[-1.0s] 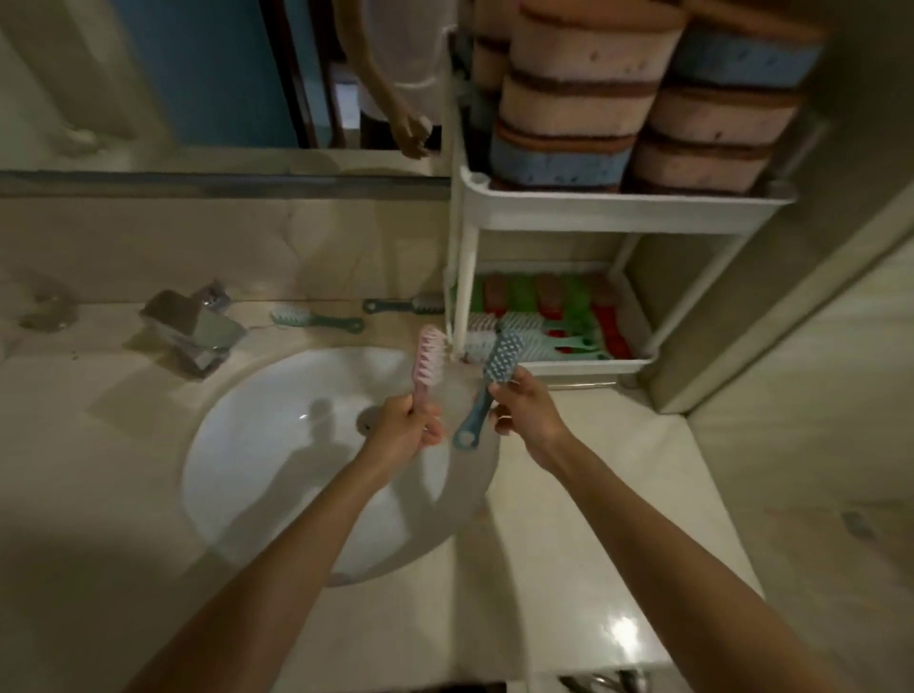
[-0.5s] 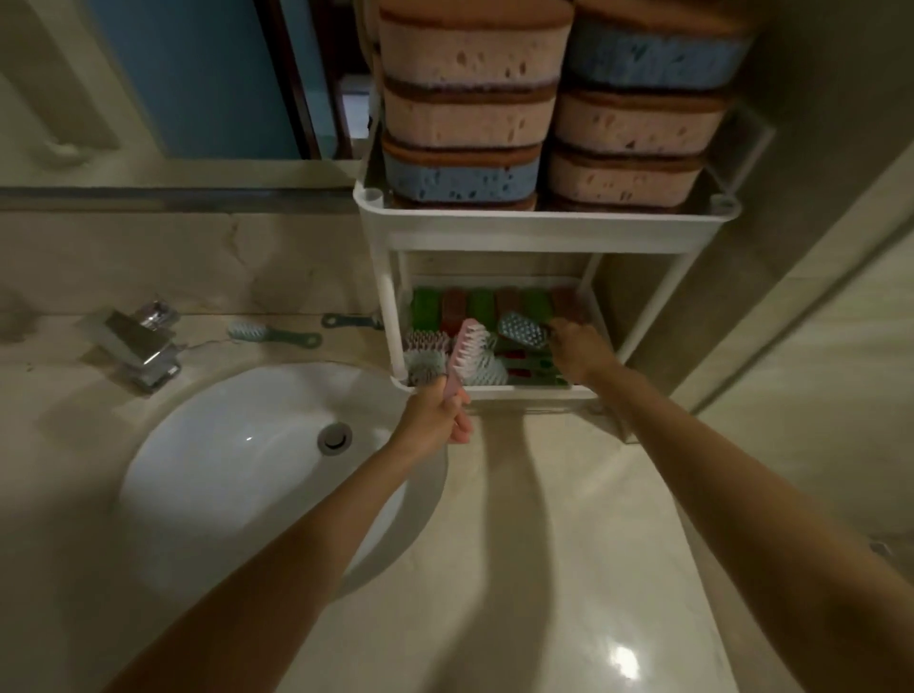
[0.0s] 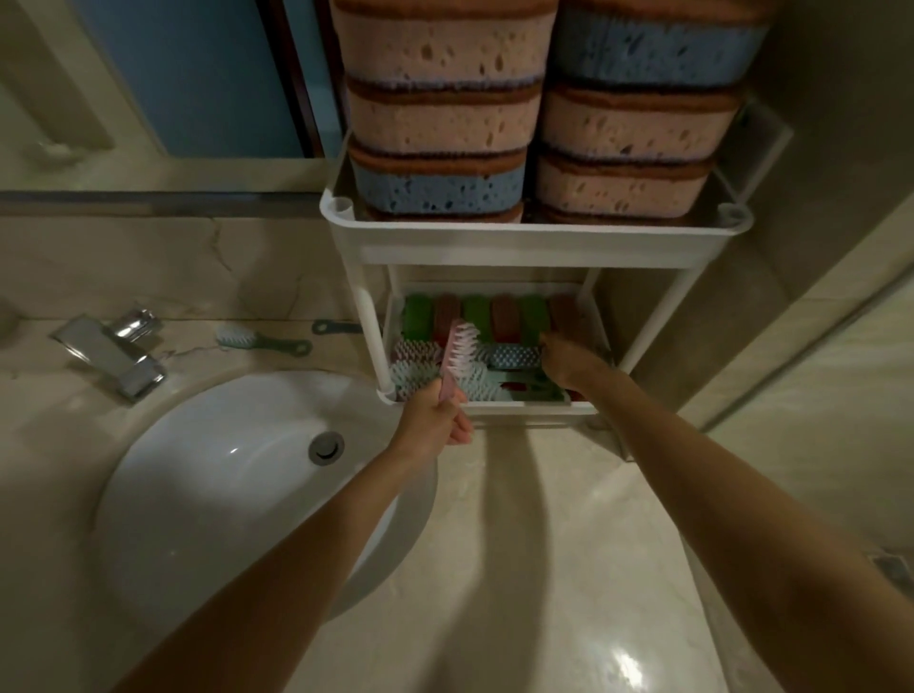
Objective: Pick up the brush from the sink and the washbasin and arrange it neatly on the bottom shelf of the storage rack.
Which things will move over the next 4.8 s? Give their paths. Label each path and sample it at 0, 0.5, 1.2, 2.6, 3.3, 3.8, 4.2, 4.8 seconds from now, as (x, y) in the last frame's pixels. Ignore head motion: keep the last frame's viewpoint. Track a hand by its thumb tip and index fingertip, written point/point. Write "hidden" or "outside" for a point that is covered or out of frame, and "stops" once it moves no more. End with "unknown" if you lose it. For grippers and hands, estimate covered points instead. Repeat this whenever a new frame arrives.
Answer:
pink scrub brush: (454, 364) (470, 364) (525, 302) (508, 348) (530, 348) stops
green scrub brush: (264, 342) (264, 342) (264, 342) (264, 342) (264, 342) (259, 349) (243, 360) (323, 412)
dark gray-blue scrub brush: (347, 327) (347, 327) (347, 327) (347, 327) (347, 327) (353, 337) (339, 362) (412, 443)
left hand: (450, 395)/(464, 401) (464, 386)/(476, 397) (471, 369)/(477, 374) (440, 385)/(451, 373) (243, 361)/(261, 354) (257, 344)/(273, 338) (234, 367)/(252, 353) (297, 413)/(320, 391)
right hand: (547, 349)/(542, 349) (536, 357)/(528, 352) (495, 310)/(506, 297) (518, 354)/(504, 340) (319, 350)/(333, 337) (337, 331)/(342, 316) (324, 331)/(329, 326) (371, 417)/(386, 431)

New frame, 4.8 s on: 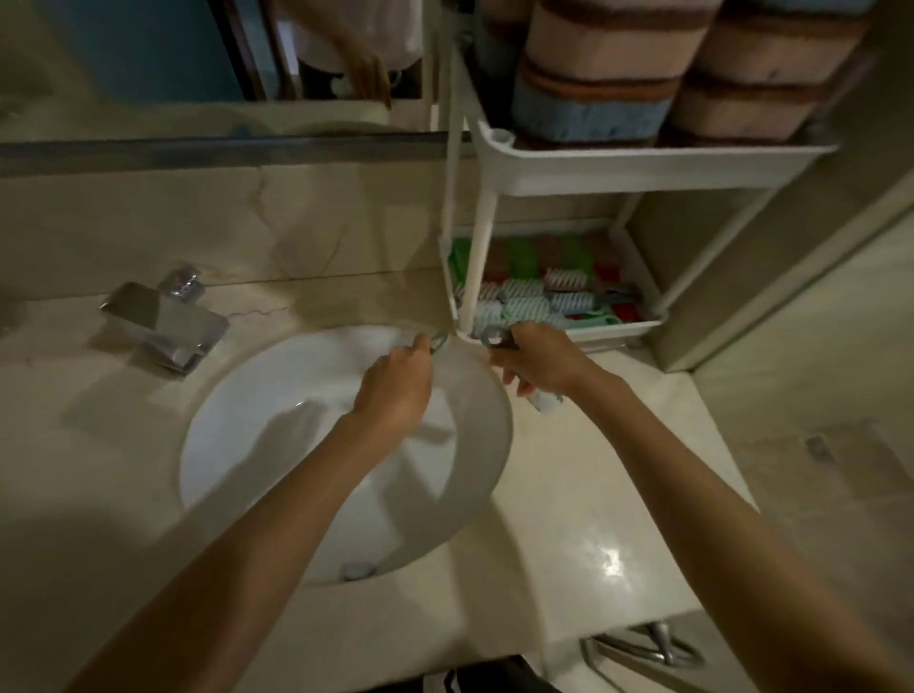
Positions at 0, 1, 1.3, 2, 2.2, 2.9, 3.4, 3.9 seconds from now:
green scrub brush: (420, 354) (533, 289) (535, 286) (588, 270) (607, 276) (590, 280) (587, 289) (585, 292)
dark gray-blue scrub brush: (523, 369) (613, 309) (615, 314) (595, 314) stops
left hand: (410, 355)/(418, 334) (545, 277)/(528, 285) (547, 280)/(529, 276) (615, 288)/(615, 275) (623, 274)/(616, 256) (581, 279)/(580, 276) (566, 287)/(565, 271) (571, 296)/(567, 281)
right hand: (482, 350)/(493, 362) (581, 313)/(576, 279) (594, 317)/(590, 307) (633, 297)/(624, 292) (630, 299)/(630, 250) (622, 283)/(611, 242) (616, 290)/(603, 277) (619, 292)/(610, 278)

